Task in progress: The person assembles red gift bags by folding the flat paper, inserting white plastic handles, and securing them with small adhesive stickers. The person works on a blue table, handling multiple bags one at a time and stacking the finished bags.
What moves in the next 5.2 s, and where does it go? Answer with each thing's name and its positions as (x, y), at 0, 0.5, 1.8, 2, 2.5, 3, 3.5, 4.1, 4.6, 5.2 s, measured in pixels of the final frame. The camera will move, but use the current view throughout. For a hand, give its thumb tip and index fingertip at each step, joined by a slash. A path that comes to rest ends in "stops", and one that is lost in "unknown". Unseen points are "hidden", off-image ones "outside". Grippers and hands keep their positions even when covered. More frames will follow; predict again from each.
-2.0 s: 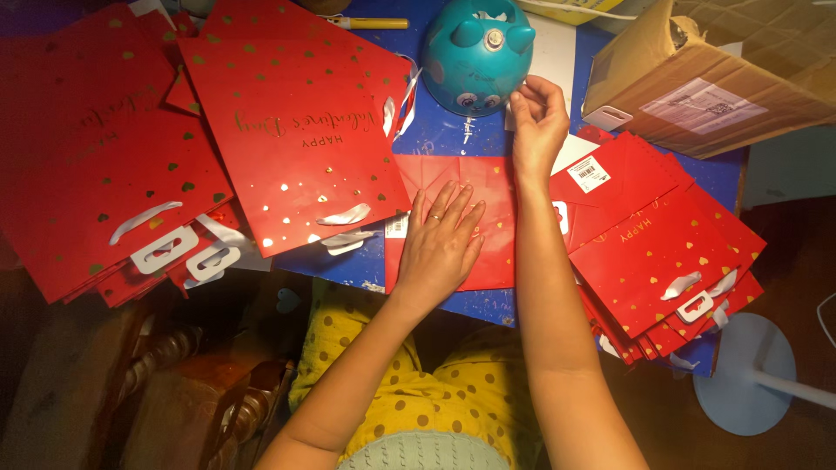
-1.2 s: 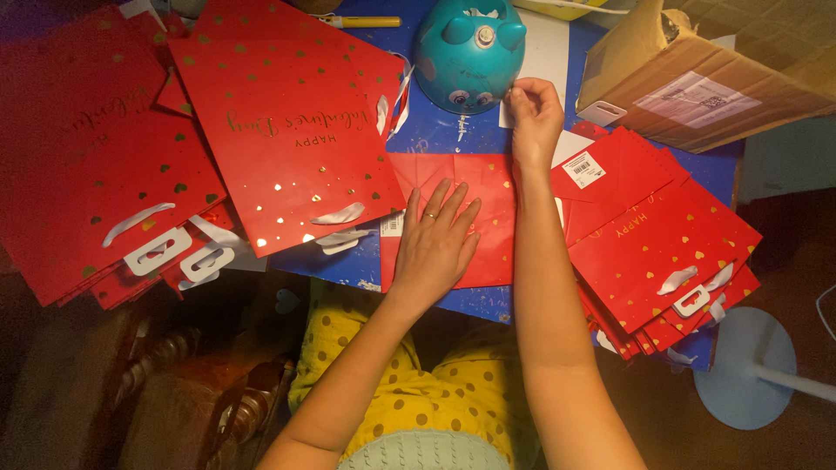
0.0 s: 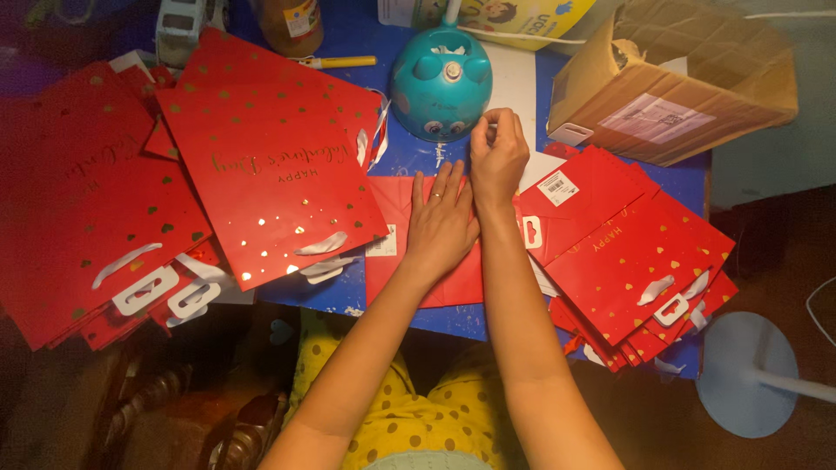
small clear round sticker: hidden (477, 119) (459, 194) (456, 205) (447, 222) (445, 225) (440, 227) (452, 220) (453, 219) hidden
left hand: (488, 209)/(470, 171) (479, 206)/(471, 163) (441, 187)/(432, 157) (443, 199)/(437, 166) (407, 228)/(418, 182) (411, 238)/(428, 192) (413, 238)/(426, 205) (428, 243)/(445, 211) (431, 248)/(450, 215) (428, 245)/(451, 228)
right hand: (480, 100)/(483, 102) (487, 89)/(492, 97) (482, 191)/(483, 185) (466, 196)/(464, 190) (463, 216)/(454, 220) (465, 219)/(453, 224) (460, 221)/(452, 222) (471, 215)/(462, 212) (474, 212)/(462, 210) (486, 214)/(481, 207)

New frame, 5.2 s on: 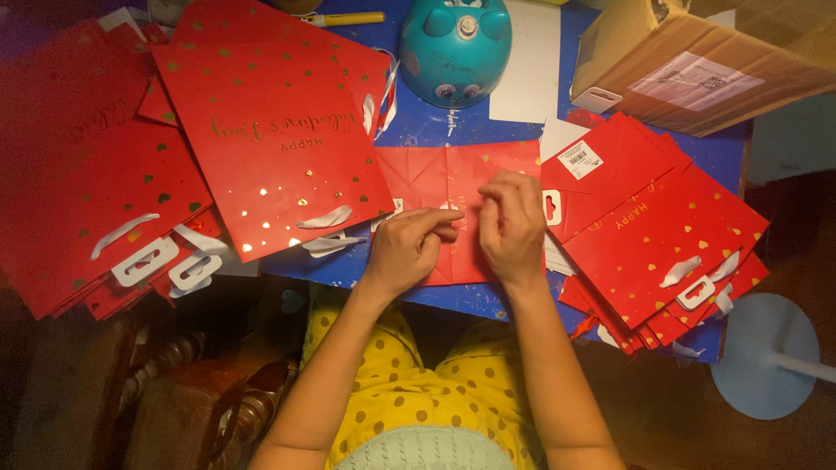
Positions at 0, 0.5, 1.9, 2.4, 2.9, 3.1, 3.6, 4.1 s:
red Valentine gift bag: (457, 214) (457, 214) (481, 207) (643, 206) stops
red Valentine gift bag: (272, 144) (272, 144) (272, 144) (272, 144) (272, 144) (267, 114) (423, 82) (448, 203)
left hand: (431, 231)/(455, 213) (429, 225)/(454, 207) (404, 211)/(428, 198) (453, 234)/(477, 224) (394, 227)/(409, 221) (406, 225)/(419, 230) (407, 243)/(424, 239) (435, 201)/(434, 168)
right hand: (492, 198)/(486, 191) (527, 237)/(558, 198) (563, 243)/(576, 230) (682, 257)/(689, 242) (392, 202)/(384, 153) (384, 191)/(374, 150) (494, 179)/(486, 172) (548, 232)/(564, 202)

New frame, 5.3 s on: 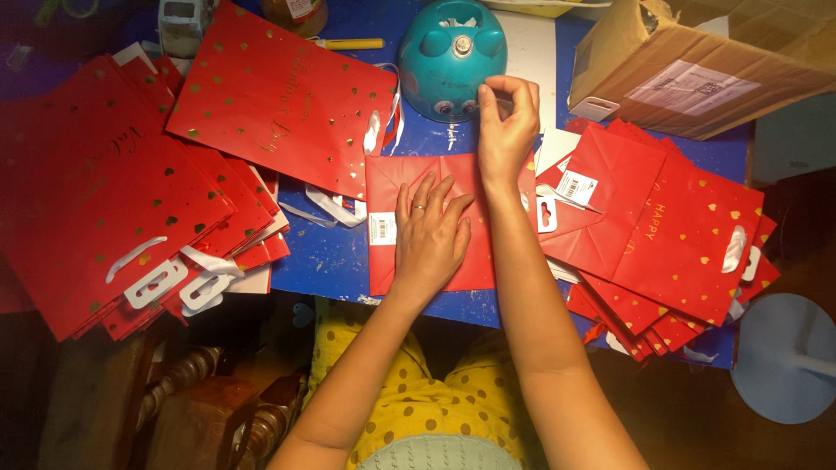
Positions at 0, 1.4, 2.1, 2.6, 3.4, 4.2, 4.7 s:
left hand: (466, 220)/(468, 195) (406, 192)/(395, 156) (420, 198)/(426, 167) (421, 215)/(433, 183) (419, 223)/(439, 196) (428, 224)/(449, 202) (430, 224)/(452, 206)
right hand: (480, 70)/(486, 66) (456, 190)/(460, 171) (467, 194)/(461, 179) (470, 193)/(464, 178) (479, 192)/(472, 180) (478, 192)/(468, 187) (478, 192)/(467, 187)

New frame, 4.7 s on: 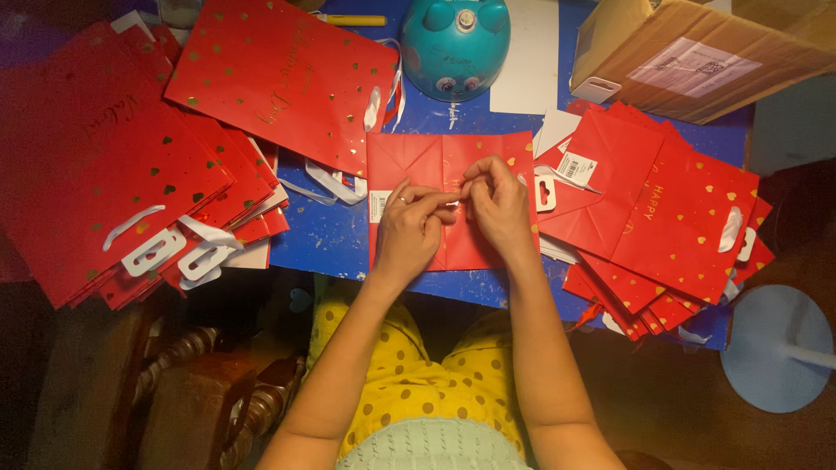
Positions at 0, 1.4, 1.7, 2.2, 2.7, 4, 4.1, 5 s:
red Valentine gift bag: (452, 201) (455, 202) (464, 206) (685, 199) (639, 204) stops
red Valentine gift bag: (283, 82) (283, 82) (283, 82) (283, 82) (283, 82) (300, 73) (301, 75) (463, 190)
left hand: (432, 212)/(454, 194) (426, 203)/(448, 182) (414, 215)/(437, 201) (494, 244)/(524, 228) (499, 251)/(530, 234) (394, 196)/(394, 171) (393, 195)/(393, 170) (449, 209)/(436, 164)
right hand: (480, 181)/(469, 176) (525, 200)/(547, 166) (561, 222)/(580, 194) (796, 273)/outside (606, 227)/(606, 209) (396, 144)/(392, 112) (413, 142)/(406, 114) (505, 121)/(513, 96)

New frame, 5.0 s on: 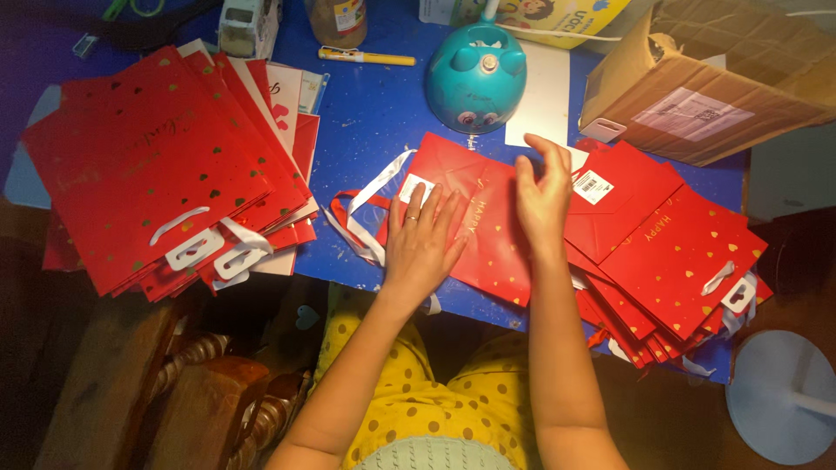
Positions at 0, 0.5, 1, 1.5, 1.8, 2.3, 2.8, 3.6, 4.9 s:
small clear round sticker: hidden hidden hidden (491, 141) (487, 149) (457, 221) (457, 220) (464, 209) (462, 207)
left hand: (465, 238)/(454, 194) (470, 230)/(454, 197) (456, 202)/(443, 198) (449, 197)/(439, 194) (448, 191)/(439, 188) (442, 194)/(438, 187) (416, 177)/(420, 156) (458, 212)/(436, 164) (446, 189)/(439, 171)
right hand: (522, 158)/(530, 136) (508, 114)/(511, 101) (498, 132)/(503, 130) (490, 134)/(498, 133) (493, 155)/(499, 156) (465, 217)/(468, 220) (462, 215)/(465, 220) (476, 198)/(475, 199) (477, 193)/(476, 196)

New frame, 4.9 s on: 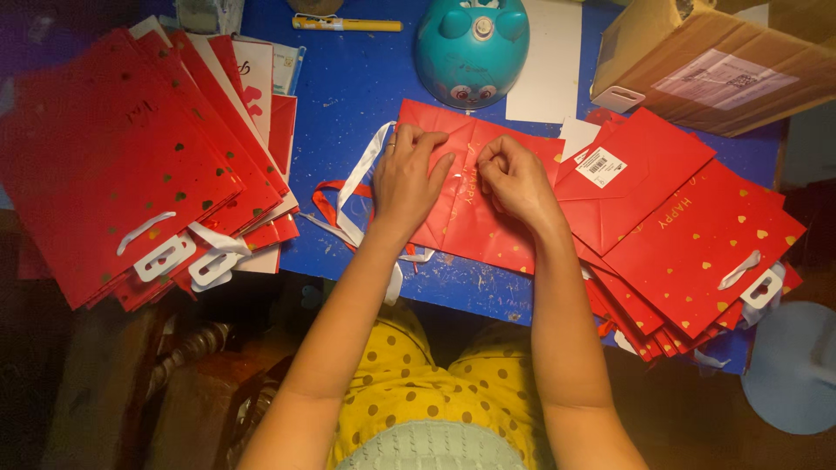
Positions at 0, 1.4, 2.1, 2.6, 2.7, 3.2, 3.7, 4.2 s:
red Valentine gift bag: (470, 188) (607, 205) (682, 220) stops
red Valentine gift bag: (111, 172) (111, 172) (111, 172) (111, 172) (83, 136) (317, 43) (469, 178) (475, 181)
left hand: (450, 158)/(442, 138) (412, 124)/(415, 115) (355, 177)/(353, 167) (329, 221)/(316, 213) (334, 222)/(324, 213) (363, 224)/(365, 223) (425, 177)/(432, 159) (452, 116)/(444, 96)
right hand: (484, 161)/(482, 163) (733, 183)/(761, 160) (368, 180)/(358, 163) (279, 181)/(234, 128) (266, 176)/(233, 135) (455, 123)/(455, 113) (587, 215)/(610, 183) (575, 90)/(566, 74)

